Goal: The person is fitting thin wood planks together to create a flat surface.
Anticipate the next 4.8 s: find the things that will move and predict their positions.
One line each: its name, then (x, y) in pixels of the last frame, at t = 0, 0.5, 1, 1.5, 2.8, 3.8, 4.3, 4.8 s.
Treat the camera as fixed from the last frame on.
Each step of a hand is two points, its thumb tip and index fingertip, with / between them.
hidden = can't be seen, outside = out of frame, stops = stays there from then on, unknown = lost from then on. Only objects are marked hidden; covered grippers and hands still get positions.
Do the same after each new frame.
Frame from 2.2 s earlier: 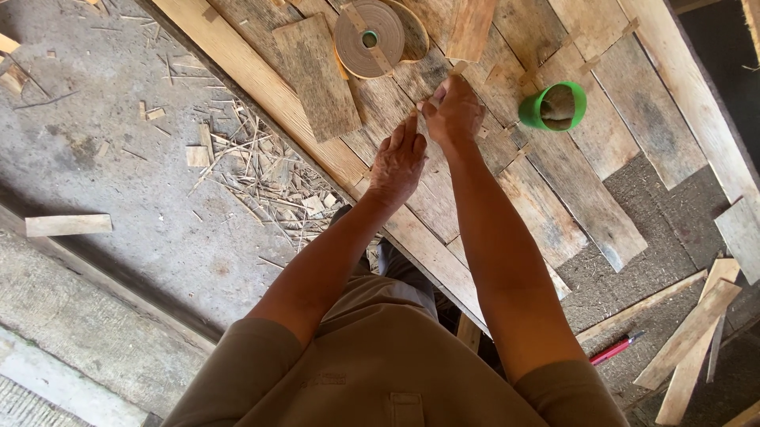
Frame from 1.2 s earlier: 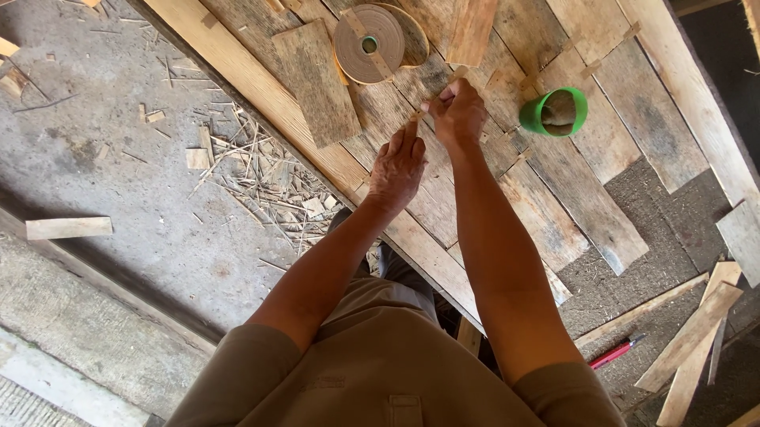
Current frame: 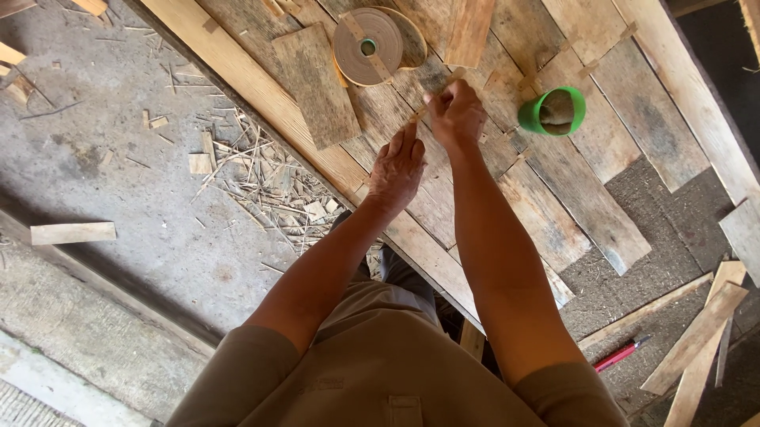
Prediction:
small brown paper tape piece: hidden hidden hidden hidden hidden (475, 143) (502, 154) (507, 146)
left hand: (423, 163)/(414, 135) (425, 163)/(416, 135) (424, 164)/(419, 128) (425, 165)/(419, 130) (279, 248)/(272, 224) (294, 234)/(285, 238) (446, 185)/(444, 175) (506, 144)/(500, 146)
right hand: (427, 97)/(445, 97) (415, 106)/(445, 91) (424, 99)/(447, 94) (431, 94)/(449, 97) (504, 155)/(505, 145) (469, 151)/(474, 148) (507, 165)/(503, 163) (514, 160)/(521, 145)

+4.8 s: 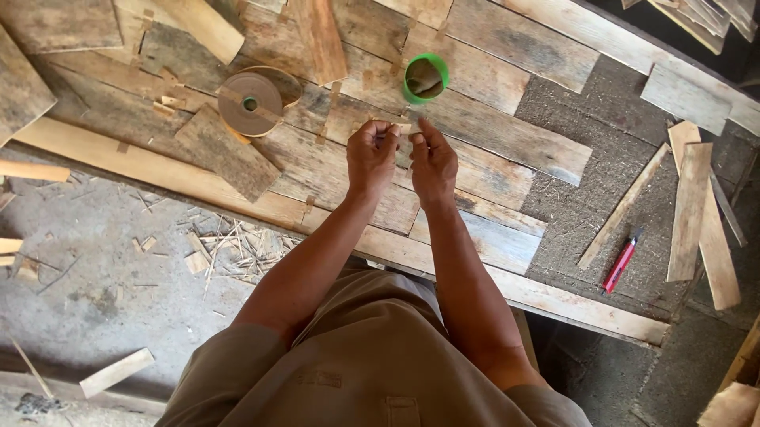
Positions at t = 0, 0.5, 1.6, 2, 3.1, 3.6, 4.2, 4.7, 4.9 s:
small brown paper tape piece: (404, 128) (411, 94) (424, 80) (430, 74) (412, 73) (433, 101) (452, 188) (419, 249) (410, 254)
left hand: (399, 127)/(397, 131) (407, 97)/(407, 106) (421, 67)/(390, 71) (415, 56)/(396, 46) (407, 63)/(399, 38) (423, 95)/(404, 75) (427, 191)/(415, 176) (397, 283)/(402, 272) (402, 293)/(404, 276)
right hand: (416, 136)/(417, 122) (418, 95)/(421, 90) (436, 80)/(456, 77) (441, 78)/(462, 71) (411, 106)/(425, 64) (444, 111)/(448, 104) (458, 190)/(456, 190) (424, 251)/(429, 248) (418, 246)/(423, 244)

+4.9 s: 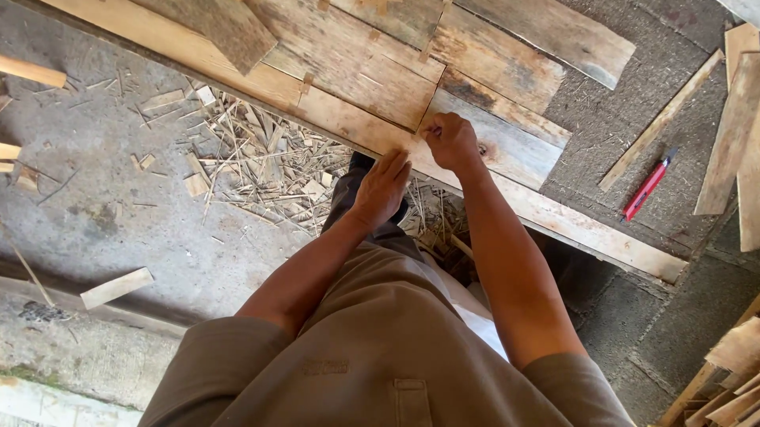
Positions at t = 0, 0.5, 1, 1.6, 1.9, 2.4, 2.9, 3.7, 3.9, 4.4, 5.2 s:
small brown paper tape piece: (414, 140) (408, 138) (408, 135) (408, 130) (407, 131) (407, 132) (404, 134) (404, 135) (410, 133) (414, 112) (414, 112)
left hand: (407, 183)/(408, 163) (409, 181)/(412, 152) (407, 174)/(410, 142) (405, 175)/(408, 140) (404, 176)/(408, 141) (414, 182)/(410, 143) (404, 191)/(404, 153) (403, 188)/(405, 154) (400, 194)/(406, 159) (326, 205)/(318, 212) (333, 109)/(328, 102)
right hand: (423, 132)/(428, 131) (418, 131)/(423, 130) (416, 129)/(423, 126) (418, 119)/(428, 117) (414, 123)/(426, 121) (413, 124)/(427, 123) (408, 124)/(427, 123) (410, 124)/(429, 124) (408, 140)/(427, 128) (420, 87)/(420, 82) (419, 9)/(417, 2)

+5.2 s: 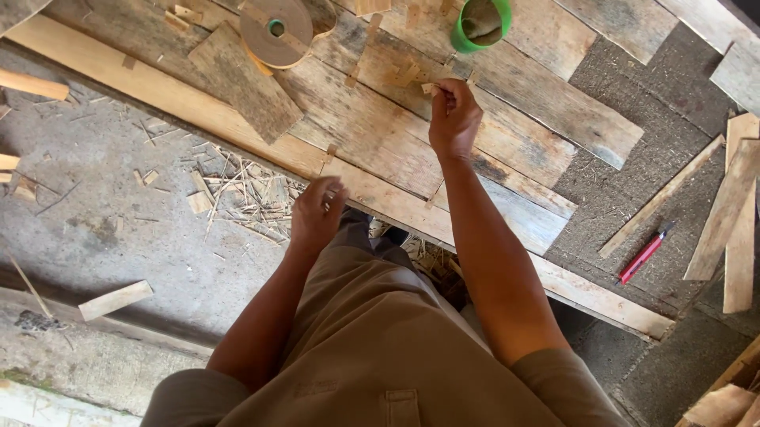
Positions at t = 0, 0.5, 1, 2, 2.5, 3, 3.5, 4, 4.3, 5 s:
small brown paper tape piece: (430, 88) (464, 52) (479, 28) (455, 29) (462, 33) (454, 37) (450, 31) (465, 61) (473, 104) (456, 148)
left hand: (343, 190)/(339, 180) (464, 48)/(461, 50) (479, 20)/(474, 24) (453, 19)/(423, 21) (441, 7)/outside (446, 24)/outside (440, 18)/outside (457, 56)/(443, 36) (463, 106)/(451, 89) (432, 199)/(436, 174)
right hand: (438, 92)/(436, 87) (468, 51)/(469, 46) (486, 34)/(490, 26) (465, 34)/(493, 26) (477, 40)/(505, 28) (482, 41)/(507, 18) (453, 81)/(459, 22) (476, 63)/(476, 62) (485, 104)/(484, 108) (465, 141)/(468, 138)

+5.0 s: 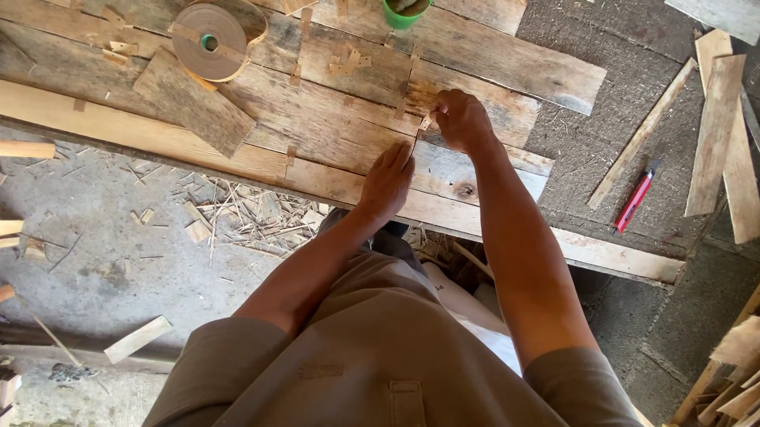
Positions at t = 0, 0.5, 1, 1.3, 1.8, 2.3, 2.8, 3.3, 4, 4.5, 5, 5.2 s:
small brown paper tape piece: (425, 122) (419, 119) (421, 114) (420, 114) (420, 113) (420, 111) (419, 108) (421, 108) (421, 116) (425, 117) (422, 126) (422, 126)
left hand: (412, 176)/(411, 152) (409, 172)/(418, 143) (413, 163)/(422, 130) (420, 164)/(421, 129) (422, 165)/(421, 129) (421, 165)/(421, 130) (422, 167)/(419, 130) (414, 165)/(419, 130) (408, 153)/(413, 115) (407, 157)/(414, 121) (406, 157)/(408, 124) (392, 153)/(390, 136)
right hand: (432, 114)/(435, 111) (424, 108)/(429, 108) (428, 101)/(429, 105) (429, 105)/(430, 104) (429, 101)/(433, 100) (416, 114)/(439, 88) (419, 105)/(442, 99) (419, 105)/(441, 98) (424, 118)/(449, 94) (421, 121)/(451, 90) (499, 124)/(502, 124) (502, 181)/(498, 181)

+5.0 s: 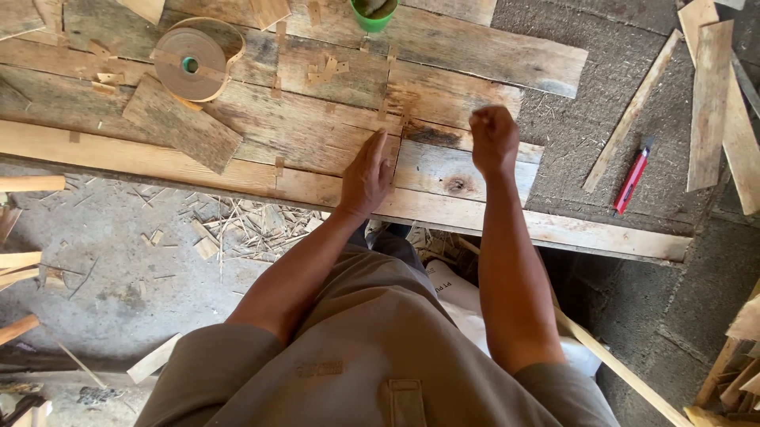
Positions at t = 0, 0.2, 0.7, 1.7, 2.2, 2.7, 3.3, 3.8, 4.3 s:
small brown paper tape piece: hidden hidden hidden (325, 67) (325, 69) (324, 47) (325, 39) (351, 15) (351, 11)
left hand: (385, 161)/(382, 128) (371, 158)/(366, 142) (299, 171)/(298, 170) (285, 160)/(286, 168) (315, 58)/(311, 52) (309, 33)/(310, 39) (311, 24)/(314, 26) (338, 0)/outside (353, 9)/outside
right hand: (474, 117)/(477, 117) (485, 174)/(481, 174) (389, 145)/(390, 139) (329, 89)/(319, 73) (335, 62)/(328, 50) (333, 65)/(331, 40) (335, 34)/(333, 27) (365, 21)/(367, 9) (364, 15)/outside

